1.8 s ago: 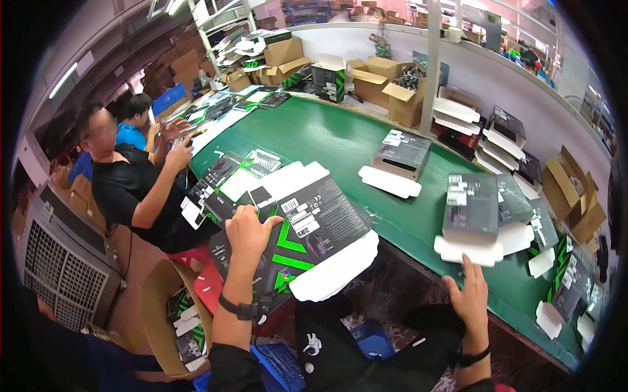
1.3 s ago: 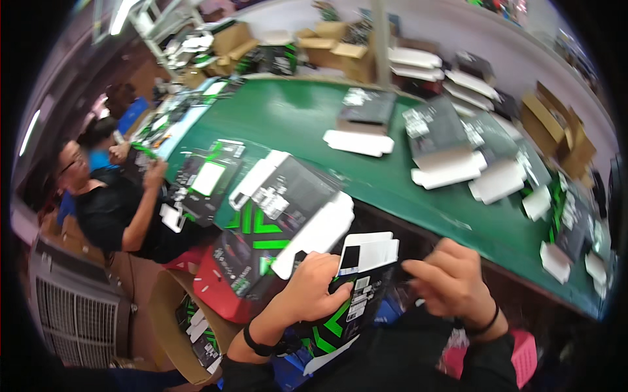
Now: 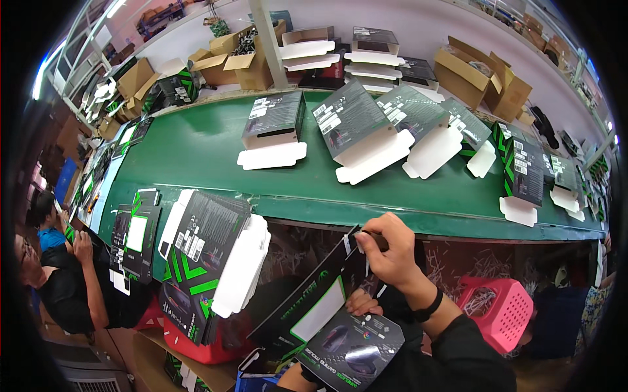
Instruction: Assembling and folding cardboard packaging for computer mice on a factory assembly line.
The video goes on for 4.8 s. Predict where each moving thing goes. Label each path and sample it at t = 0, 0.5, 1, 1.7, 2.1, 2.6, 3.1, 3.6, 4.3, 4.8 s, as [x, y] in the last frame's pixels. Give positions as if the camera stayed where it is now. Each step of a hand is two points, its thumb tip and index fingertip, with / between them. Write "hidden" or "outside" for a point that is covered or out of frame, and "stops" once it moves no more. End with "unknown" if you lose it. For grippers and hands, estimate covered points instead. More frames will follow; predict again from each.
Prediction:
black and green mouse box: [324, 314] [319, 314] [322, 314] [323, 314] [318, 313] [317, 313] [306, 312] [302, 313] [301, 316] [293, 309]
left hand: [349, 298]/[345, 305] [360, 298]/[352, 308] [355, 302]/[348, 310] [357, 299]/[350, 307] [348, 296]/[344, 306] [350, 298]/[344, 307] [343, 295]/[337, 301] [337, 296]/[330, 301] [333, 296]/[326, 303] [342, 298]/[340, 306]
right hand: [359, 235]/[366, 232] [334, 269]/[350, 259] [363, 237]/[370, 233] [337, 271]/[356, 261] [343, 242]/[357, 236] [336, 249]/[353, 241] [343, 279]/[361, 279] [347, 254]/[357, 247] [339, 261]/[350, 251] [344, 274]/[350, 273]

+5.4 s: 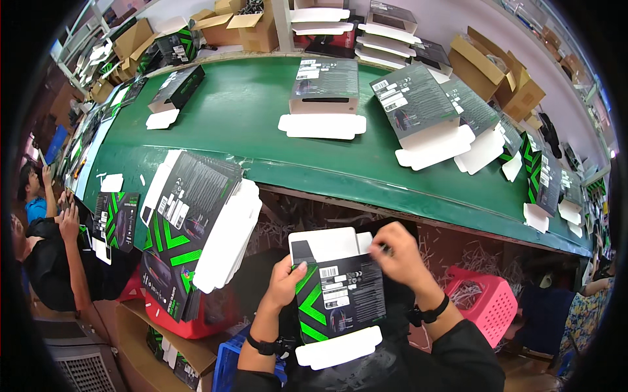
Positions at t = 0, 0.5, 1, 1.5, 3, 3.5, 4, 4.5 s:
left hand: [303, 264]/[310, 255] [349, 300]/[309, 261] [315, 288]/[305, 270] [310, 279]/[307, 260] [310, 273]/[315, 269] [316, 277]/[318, 269] [314, 278]/[315, 275] [314, 278]/[309, 270]
right hand: [370, 248]/[378, 241] [331, 273]/[349, 271] [364, 266]/[358, 270] [355, 267]/[366, 241] [351, 258]/[349, 258] [350, 254]/[348, 256] [355, 260]/[347, 266] [352, 264]/[350, 263]

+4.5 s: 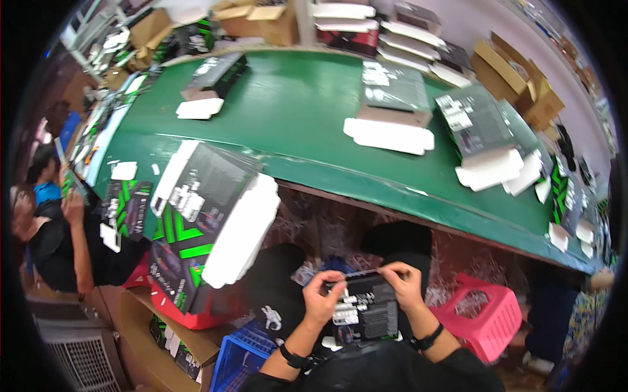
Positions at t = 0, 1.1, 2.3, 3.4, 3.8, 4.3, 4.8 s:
black and green mouse box: [364, 308] [336, 106] stops
black and green mouse box: hidden [209, 210] [348, 288] [342, 278] [308, 277] [306, 279] [299, 274]
left hand: [343, 283]/[338, 275] [173, 234]/[145, 225] [339, 267]/[350, 260] [293, 237]/[311, 230] [335, 237]/[353, 242] [356, 245]/[372, 252] [340, 256]/[354, 263]
right hand: [383, 272]/[380, 270] [364, 257]/[372, 254] [380, 265]/[384, 258] [409, 242]/[418, 237] [365, 223]/[375, 224] [336, 213]/[352, 207] [342, 242]/[357, 239]

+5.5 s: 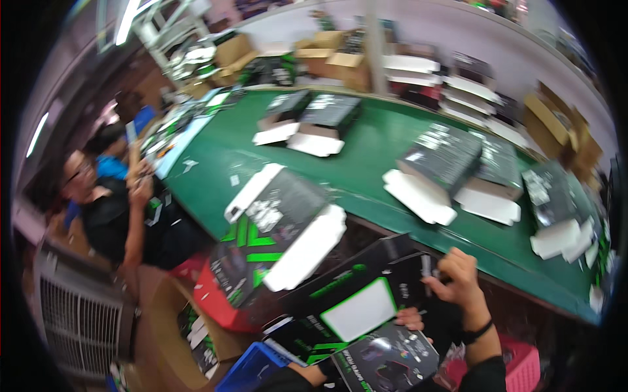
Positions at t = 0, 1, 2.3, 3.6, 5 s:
black and green mouse box: [358, 314] [371, 309] [372, 310] [359, 308] [367, 318]
left hand: [266, 306]/[279, 314] [341, 277]/[344, 281] [355, 296]/[352, 285] [343, 307]/[346, 295] [343, 292]/[340, 286]
right hand: [419, 278]/[437, 272] [432, 286]/[428, 276] [376, 307]/[394, 293] [383, 304]/[381, 306] [384, 289]/[386, 287]

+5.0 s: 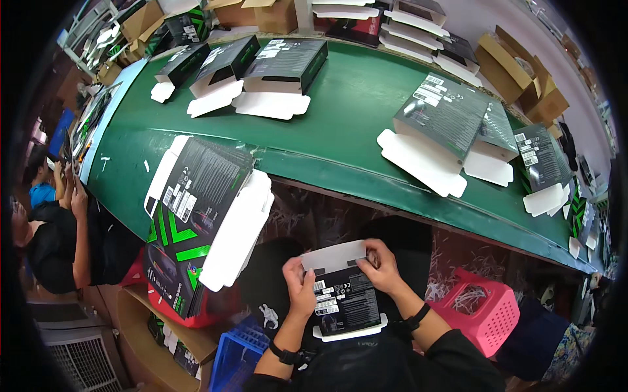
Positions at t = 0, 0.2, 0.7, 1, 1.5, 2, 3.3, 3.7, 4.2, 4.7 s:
black and green mouse box: [343, 294] [344, 301] [344, 305] [345, 304] [343, 305] [342, 304] [383, 107] stops
black and green mouse box: hidden hidden hidden hidden hidden hidden [198, 206] [250, 248] [341, 308] [334, 304]
left hand: [310, 269]/[305, 263] [314, 273]/[311, 264] [310, 276]/[312, 272] [313, 282]/[316, 278] [315, 284]/[313, 282] [313, 281]/[313, 282] [172, 221]/[152, 221] [203, 257]/[176, 238] [339, 294]/[348, 273] [332, 291]/[339, 274]
right hand: [358, 260]/[359, 256] [358, 257]/[357, 252] [350, 263]/[349, 260] [353, 259]/[347, 260] [352, 271]/[346, 269] [350, 274]/[348, 269] [349, 244]/[360, 244] [340, 286]/[351, 275] [350, 265]/[360, 257] [343, 266]/[355, 257]

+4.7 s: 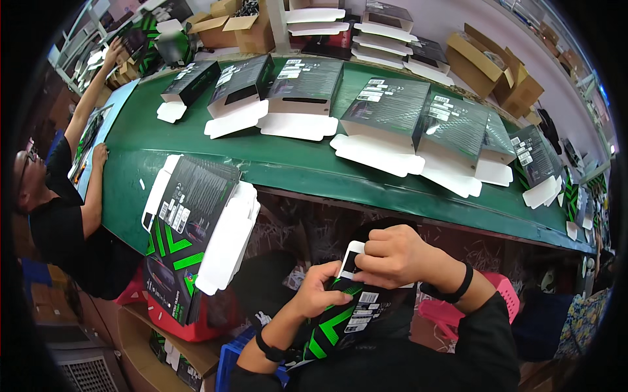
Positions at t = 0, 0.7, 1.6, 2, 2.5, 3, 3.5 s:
black and green mouse box: [353, 309] [302, 285] [302, 285] [290, 284] [286, 284] [277, 282] [317, 278]
left hand: [349, 297]/[355, 280] [309, 260]/[310, 269] [338, 275]/[331, 284] [327, 274]/[320, 278] [323, 274]/[314, 279] [318, 279]/[310, 283] [270, 244]/[277, 241]
right hand: [360, 271]/[372, 262] [369, 242]/[378, 241] [330, 245]/[355, 239] [344, 220]/[355, 219] [338, 220]/[348, 218] [323, 236]/[340, 231] [332, 251]/[340, 250]

